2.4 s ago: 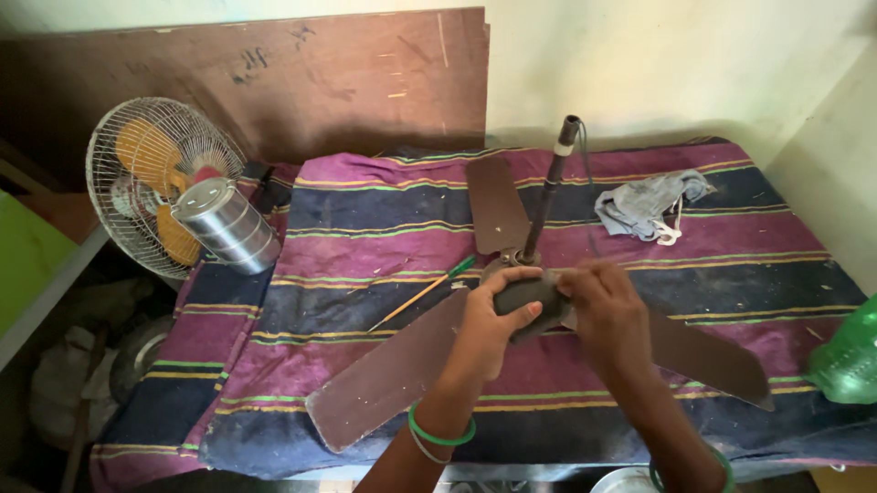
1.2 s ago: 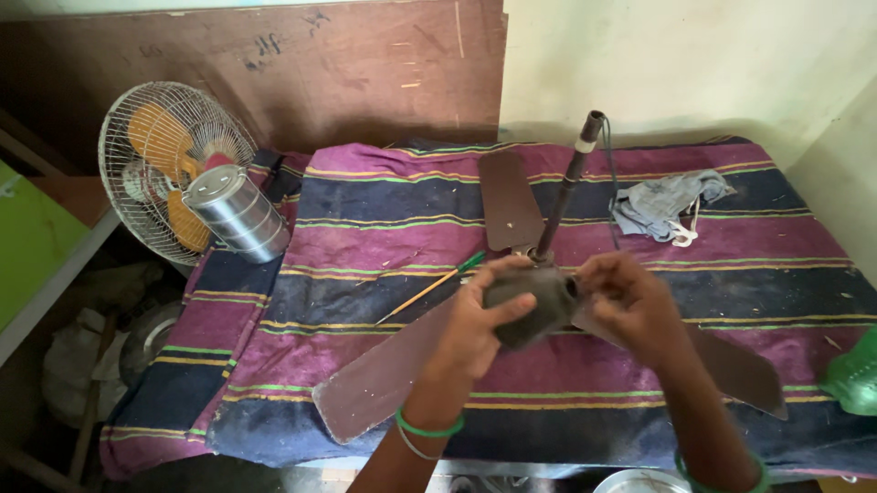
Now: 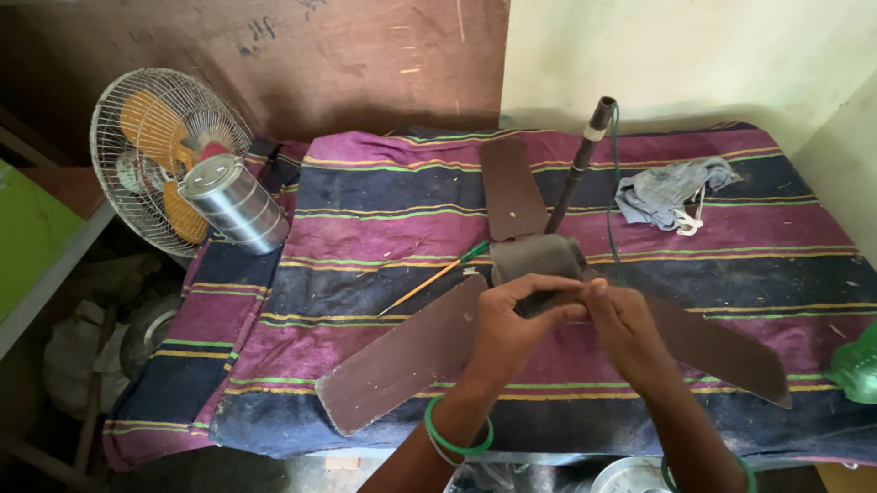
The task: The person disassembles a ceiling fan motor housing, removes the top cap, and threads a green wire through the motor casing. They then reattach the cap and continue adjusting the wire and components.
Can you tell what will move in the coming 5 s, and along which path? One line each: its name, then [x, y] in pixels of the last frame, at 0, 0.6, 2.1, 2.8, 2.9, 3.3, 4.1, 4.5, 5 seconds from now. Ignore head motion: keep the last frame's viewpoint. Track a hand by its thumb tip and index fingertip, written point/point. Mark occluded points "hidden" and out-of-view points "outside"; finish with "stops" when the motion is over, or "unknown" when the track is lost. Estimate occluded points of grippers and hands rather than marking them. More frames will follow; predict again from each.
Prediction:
dark grey cup-shaped fan cap: [537, 268] [523, 286] [516, 278] [514, 274] [516, 275] [528, 273] [540, 266] [550, 279] [552, 268]
green fan wire: [611, 219] [614, 223] [610, 223] [599, 222] [604, 221] [626, 220] [636, 220] [647, 213] [646, 215]
left hand: [574, 308]/[572, 288] [550, 308]/[545, 301] [542, 308]/[536, 301] [542, 302]/[531, 298] [536, 295]/[527, 295] [543, 292]/[540, 298] [567, 287]/[556, 286] [564, 283]/[566, 294] [571, 275]/[567, 283]
right hand: [599, 281]/[564, 304] [558, 318]/[558, 297] [556, 316]/[551, 304] [554, 307]/[552, 295] [554, 308]/[550, 291] [563, 299]/[559, 291] [578, 298]/[572, 277] [582, 298]/[581, 282] [589, 286]/[589, 272]

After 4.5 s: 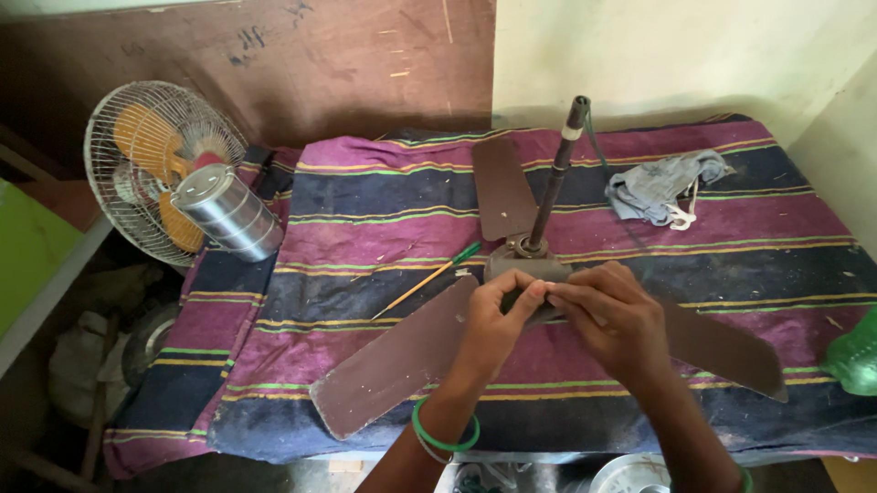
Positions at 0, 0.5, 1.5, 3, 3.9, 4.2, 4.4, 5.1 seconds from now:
dark grey cup-shaped fan cap: [528, 281] [528, 270] [519, 255] [532, 274] [526, 280] [514, 270] stops
green fan wire: [619, 212] [618, 214] [613, 214] [621, 206] [589, 211] [602, 214] [603, 216] [632, 215]
left hand: [541, 284]/[544, 295] [547, 277]/[544, 285] [541, 271]/[533, 274] [533, 291]/[514, 234] [531, 306]/[530, 263] [522, 292]/[529, 272] [527, 289]/[530, 268] [536, 294]/[532, 290]
right hand: [557, 300]/[555, 283] [564, 288]/[564, 273] [552, 295]/[553, 274] [600, 284]/[598, 260] [590, 301]/[586, 287] [585, 293]/[580, 275] [585, 294]/[579, 280] [561, 310]/[547, 294]

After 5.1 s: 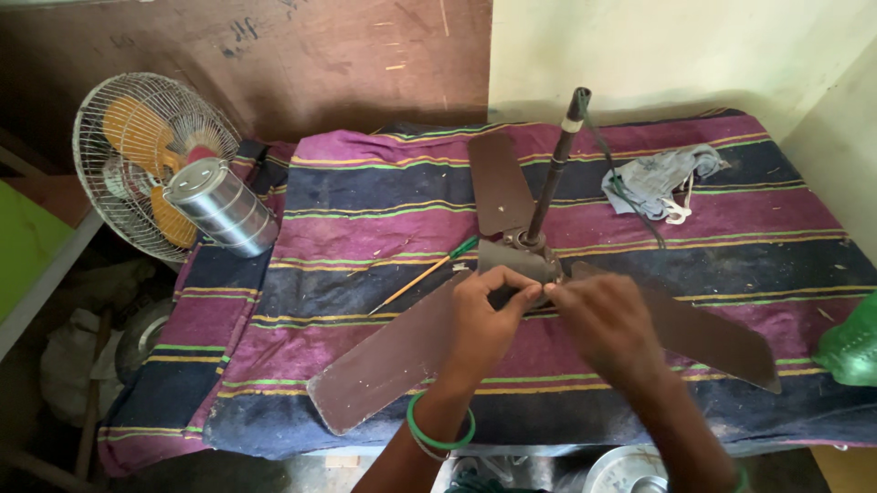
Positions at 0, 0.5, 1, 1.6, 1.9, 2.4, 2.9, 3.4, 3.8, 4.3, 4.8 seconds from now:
green fan wire: [634, 208] [606, 213] [591, 216] [637, 207] [631, 207] [626, 209] [619, 212] [629, 207] [630, 204] [619, 203] [604, 207]
left hand: [538, 287]/[534, 284] [547, 292]/[538, 282] [548, 296]/[542, 284] [525, 282]/[532, 289] [528, 281]/[529, 291] [521, 277]/[530, 286] [530, 295]/[525, 277] [529, 292]/[530, 291] [513, 287]/[507, 268] [528, 299]/[517, 273] [529, 303]/[518, 276]
right hand: [563, 303]/[549, 287] [559, 297]/[556, 282] [559, 306]/[549, 318] [560, 301]/[546, 285] [555, 306]/[541, 287] [553, 303]/[541, 288] [553, 298]/[548, 285] [560, 313]/[543, 285] [591, 281]/[591, 267] [585, 287]/[586, 271] [589, 292]/[586, 279]

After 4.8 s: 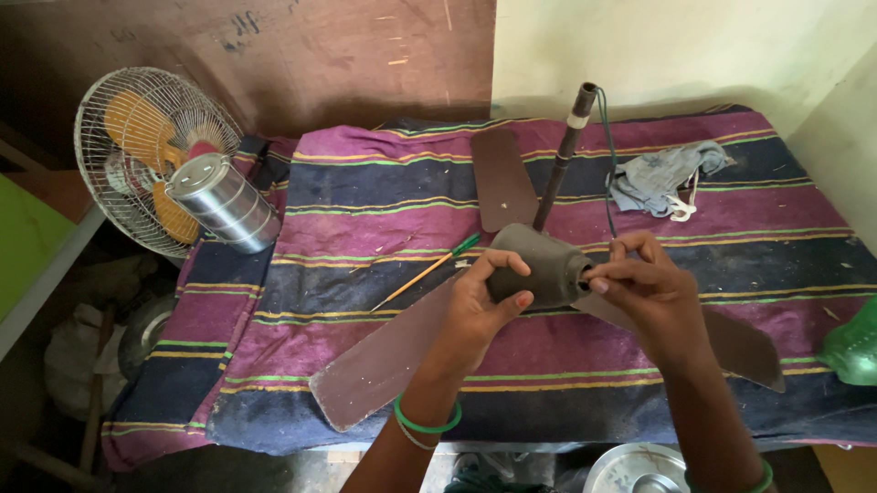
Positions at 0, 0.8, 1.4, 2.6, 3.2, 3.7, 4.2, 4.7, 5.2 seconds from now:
dark grey cup-shaped fan cap: [537, 267] [538, 269] [522, 266] [516, 275] [539, 275] [528, 272] [529, 276] [527, 269] [518, 271]
left hand: [533, 298]/[522, 272] [533, 302]/[524, 276] [549, 300]/[536, 272] [523, 311]/[513, 312] [552, 333]/[542, 308] [544, 317]/[538, 310] [542, 318]/[533, 311] [546, 319]/[535, 315] [536, 315]/[524, 302]
right hand: [593, 288]/[590, 275] [586, 292]/[584, 281] [557, 310]/[564, 282] [563, 325]/[568, 294] [577, 326]/[586, 309] [568, 322]/[572, 307] [565, 322]/[568, 312] [566, 314]/[570, 305] [560, 317]/[561, 302]

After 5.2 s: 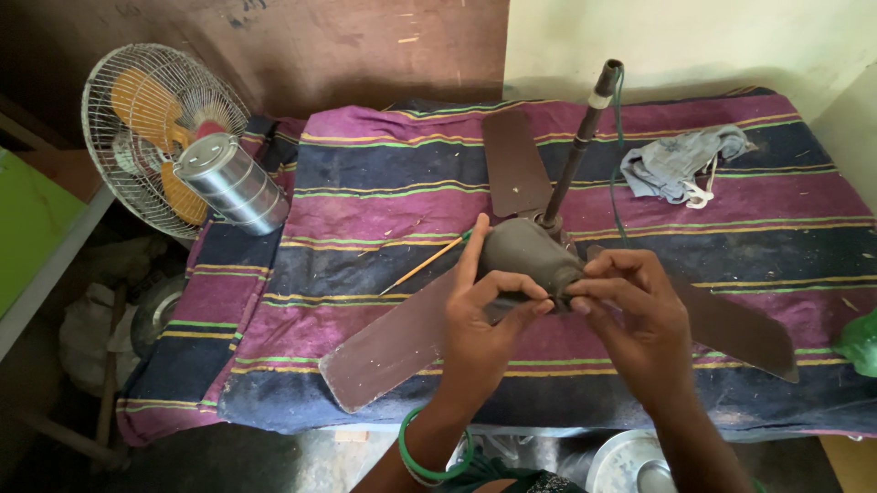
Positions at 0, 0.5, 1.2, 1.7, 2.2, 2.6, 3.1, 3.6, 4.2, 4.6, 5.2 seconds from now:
dark grey cup-shaped fan cap: [530, 259] [539, 267] [545, 279] [539, 258] [541, 257] [535, 255] [543, 245] [539, 267] [540, 288] [538, 300] [526, 285]
green fan wire: [612, 192] [612, 195] [612, 194] [615, 191] [620, 192] [615, 189] [618, 187] [614, 191] [618, 191] [601, 196] [594, 204]
left hand: [548, 304]/[536, 291] [551, 304]/[538, 298] [549, 299]/[539, 287] [558, 310]/[552, 302] [561, 307]/[550, 299] [551, 288]/[540, 262] [559, 271]/[554, 253] [527, 250]/[520, 254] [514, 257]/[514, 255] [513, 257]/[511, 258] [482, 237]/[477, 240]
right hand: [572, 307]/[574, 291] [547, 329]/[550, 251] [557, 320]/[561, 256] [582, 305]/[588, 291] [579, 295]/[587, 288] [568, 278]/[575, 267] [574, 266]/[581, 259] [559, 281]/[563, 249] [547, 269]/[555, 228] [527, 289]/[537, 248] [542, 276]/[618, 202]

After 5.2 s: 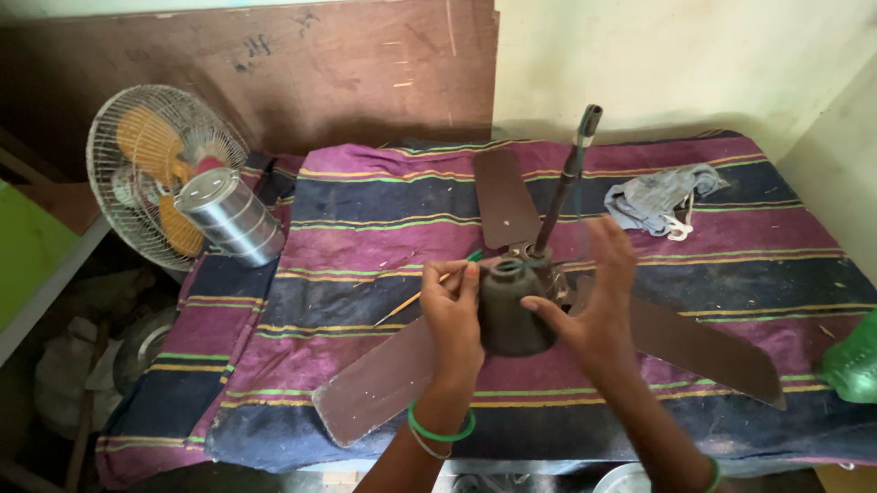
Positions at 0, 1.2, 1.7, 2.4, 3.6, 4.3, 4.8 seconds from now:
dark grey cup-shaped fan cap: [517, 310] [546, 314] [549, 315] [532, 303] [520, 284] [548, 315] [549, 332]
green fan wire: [578, 233] [565, 236] [569, 236] [575, 241] [580, 245] [574, 249] [575, 252]
left hand: [474, 265]/[470, 267] [457, 299]/[451, 297] [516, 294]/[515, 275] [538, 320]/[524, 290] [556, 319]/[542, 291] [538, 302]/[532, 291] [529, 309]/[528, 294]
right hand: [532, 301]/[599, 230] [561, 302]/[577, 236] [535, 327]/[576, 245] [563, 296]/[559, 282] [566, 311]/[564, 291] [531, 329]/[604, 243] [551, 307]/[604, 233]

